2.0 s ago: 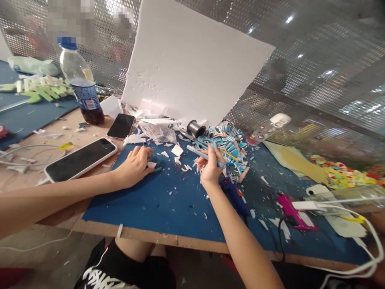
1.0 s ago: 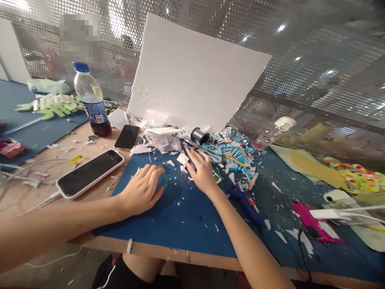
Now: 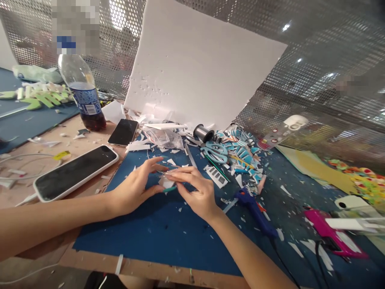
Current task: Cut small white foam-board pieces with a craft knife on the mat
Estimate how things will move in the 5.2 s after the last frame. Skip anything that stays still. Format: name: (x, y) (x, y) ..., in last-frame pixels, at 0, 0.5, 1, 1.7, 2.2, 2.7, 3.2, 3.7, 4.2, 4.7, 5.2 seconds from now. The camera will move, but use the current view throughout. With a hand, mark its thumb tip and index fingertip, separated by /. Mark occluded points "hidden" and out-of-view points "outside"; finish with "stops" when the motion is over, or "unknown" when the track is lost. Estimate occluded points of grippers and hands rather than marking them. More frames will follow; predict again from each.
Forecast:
grey pen-style craft knife: (190, 156) (190, 156) (190, 156) (202, 163) (187, 167) (187, 167) (186, 169) (190, 169) (191, 168) (189, 187) (199, 209)
small dark-faced triangular foam piece: (162, 172) (162, 172) (162, 172) (162, 172) (167, 174) (166, 175) (165, 176) (169, 180) stops
small white square foam piece: (167, 182) (162, 186) hidden hidden hidden hidden hidden hidden hidden hidden (149, 163)
clear plastic knife cap: hidden hidden hidden hidden (189, 152) (190, 150) (187, 152) (192, 152) (193, 152) (167, 186) (161, 191)
left hand: (162, 184)/(164, 159) (162, 189)/(165, 174) (156, 174)/(156, 149) (158, 186)/(166, 163) (158, 180)/(160, 160) (159, 183)/(161, 162) (157, 181)/(162, 164) (158, 192)/(167, 171) (159, 186)/(165, 166) (159, 185)/(167, 172) (156, 192)/(157, 197)
right hand: (179, 180)/(169, 177) (182, 178)/(173, 172) (198, 163)/(190, 156) (192, 164)/(199, 149) (172, 182)/(180, 170) (172, 185)/(180, 173) (172, 187)/(180, 175) (178, 184)/(184, 172) (179, 183)/(184, 171) (191, 178)/(186, 202) (193, 202)/(188, 225)

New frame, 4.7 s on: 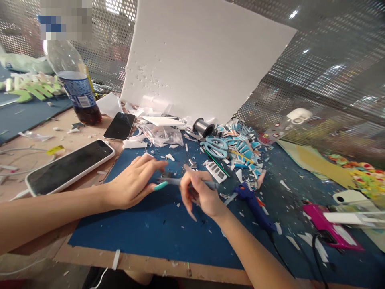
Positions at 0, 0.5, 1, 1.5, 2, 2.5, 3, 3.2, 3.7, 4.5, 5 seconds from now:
grey pen-style craft knife: (188, 183) (198, 210) (201, 167) (183, 162) (179, 162) (176, 162) (172, 162) (171, 162) (184, 158) (182, 163) (183, 163)
small dark-faced triangular foam piece: (167, 173) (167, 173) (167, 173) (167, 173) (167, 173) (167, 173) (167, 173) (167, 173) (167, 171) (173, 166) (174, 170)
clear plastic knife cap: (165, 181) (159, 186) (154, 191) (151, 161) (150, 160) (151, 161) (151, 161) (151, 161) (141, 155) (153, 187) (159, 192)
left hand: (157, 181)/(165, 168) (154, 188)/(155, 193) (155, 200)/(152, 194) (154, 181)/(156, 165) (148, 178)/(151, 168) (148, 177)/(147, 170) (148, 177)/(147, 171) (148, 177)/(148, 171) (155, 175)/(155, 153) (153, 195)/(154, 192) (156, 200)/(156, 194)
right hand: (190, 173)/(185, 198) (191, 198)/(186, 221) (185, 159)/(189, 161) (173, 162)/(175, 168) (169, 164)/(172, 171) (166, 165)/(171, 172) (164, 166)/(168, 174) (162, 166)/(169, 175) (181, 150)/(176, 161) (180, 151)/(185, 168) (181, 151)/(186, 172)

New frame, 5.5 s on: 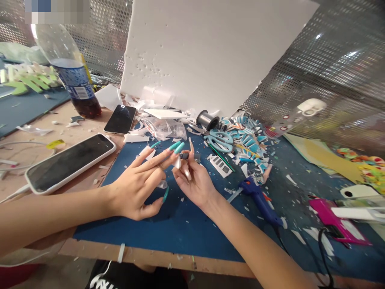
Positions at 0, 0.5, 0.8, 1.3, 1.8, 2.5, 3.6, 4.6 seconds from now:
grey pen-style craft knife: (186, 156) (181, 155) (180, 157) (181, 157) (201, 151) (188, 148) stops
small dark-faced triangular foam piece: (177, 162) (171, 160) (163, 160) (159, 157) (154, 150) (156, 160) (159, 165) (161, 153)
clear plastic knife cap: (162, 184) (144, 167) (142, 160) (141, 153) (135, 145) hidden hidden (138, 148)
left hand: (161, 194)/(162, 185) (162, 181)/(154, 170) (164, 175)/(154, 159) (162, 163)/(146, 161) (158, 153)/(136, 155) (155, 165)/(154, 162) (155, 168)/(154, 171) (162, 158)/(143, 155)
right hand: (189, 150)/(185, 155) (185, 149)/(181, 156) (182, 147)/(177, 155) (180, 151)/(179, 155) (195, 146)/(194, 148) (166, 172)/(161, 159) (166, 169)/(161, 163) (164, 173)/(169, 146)

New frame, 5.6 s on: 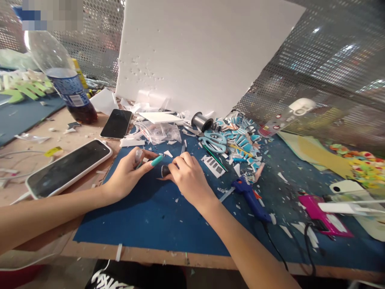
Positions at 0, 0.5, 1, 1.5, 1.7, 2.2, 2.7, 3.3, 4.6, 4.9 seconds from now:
grey pen-style craft knife: (183, 149) (183, 149) (185, 153) (182, 156) (176, 160) (166, 172) (165, 173) (174, 159) (190, 147) (190, 147)
small dark-faced triangular foam piece: (165, 170) (161, 170) (165, 161) stops
clear plastic knife cap: (139, 155) (143, 158) (149, 164) (151, 164) (153, 164) (153, 167) (152, 169) (164, 152) hidden hidden
left hand: (155, 160)/(154, 159) (152, 161)/(149, 163) (151, 170)/(148, 173) (148, 165)/(150, 170) (150, 166)/(149, 172) (148, 171)/(151, 175) (142, 158)/(148, 161) (146, 159)/(146, 153) (153, 173)/(156, 163) (153, 173)/(157, 164)
right hand: (165, 172)/(170, 172) (160, 177)/(171, 171) (183, 158)/(186, 160) (185, 157)/(180, 158) (184, 160)/(176, 161) (172, 173)/(168, 173) (164, 180)/(162, 186) (174, 163)/(170, 166) (215, 153)/(216, 148) (213, 157)/(215, 149)

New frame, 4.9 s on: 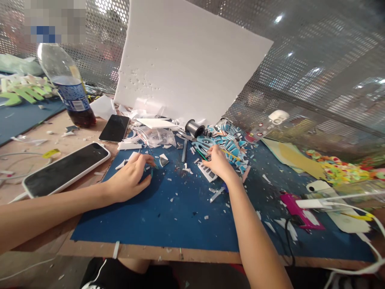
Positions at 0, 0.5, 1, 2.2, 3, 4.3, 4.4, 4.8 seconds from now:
green utility knife: (203, 156) (206, 155) (206, 160) (165, 161) (161, 165) (171, 167) (170, 167) (169, 161)
white card with dark patches: (207, 171) (207, 171) (204, 175) (150, 170) (148, 170) (156, 162) (155, 163) (150, 169)
left hand: (150, 174)/(154, 165) (150, 174)/(154, 166) (149, 174)/(154, 166) (150, 158)/(148, 170) (150, 168)/(141, 181) (138, 152)/(142, 148) (140, 154)/(141, 157) (146, 160)/(140, 168)
right hand: (205, 160)/(207, 153) (205, 162)/(212, 159) (202, 175)/(206, 170) (162, 174)/(169, 176) (145, 181)/(142, 163) (180, 157)/(161, 154) (179, 159)/(162, 158) (163, 172)/(160, 176)

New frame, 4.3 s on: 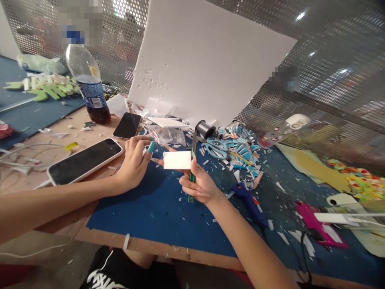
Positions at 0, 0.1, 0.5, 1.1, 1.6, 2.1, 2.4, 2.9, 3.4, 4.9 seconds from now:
green utility knife: (192, 166) (192, 166) (190, 160) (180, 167) (177, 164) (188, 158) (203, 149) (190, 158) (180, 165) (190, 160)
white card with dark patches: (177, 161) (176, 161) (169, 167) (165, 177) (165, 180) (176, 165) (190, 155) (178, 167) (169, 176) (168, 163)
left hand: (149, 150)/(153, 146) (152, 152)/(152, 156) (158, 158)/(151, 166) (157, 162)/(152, 172) (159, 167)/(155, 173) (151, 171)/(152, 179) (155, 157)/(157, 160) (152, 158)/(160, 154) (156, 164)/(158, 169) (161, 170)/(160, 153)
right hand: (192, 158)/(172, 153) (191, 160)/(173, 157) (174, 171)/(171, 175) (163, 191)/(160, 165) (160, 195)/(161, 166) (170, 177)/(175, 156) (185, 166)/(191, 143) (176, 184)/(174, 151) (169, 195)/(165, 158) (187, 166)/(181, 168)

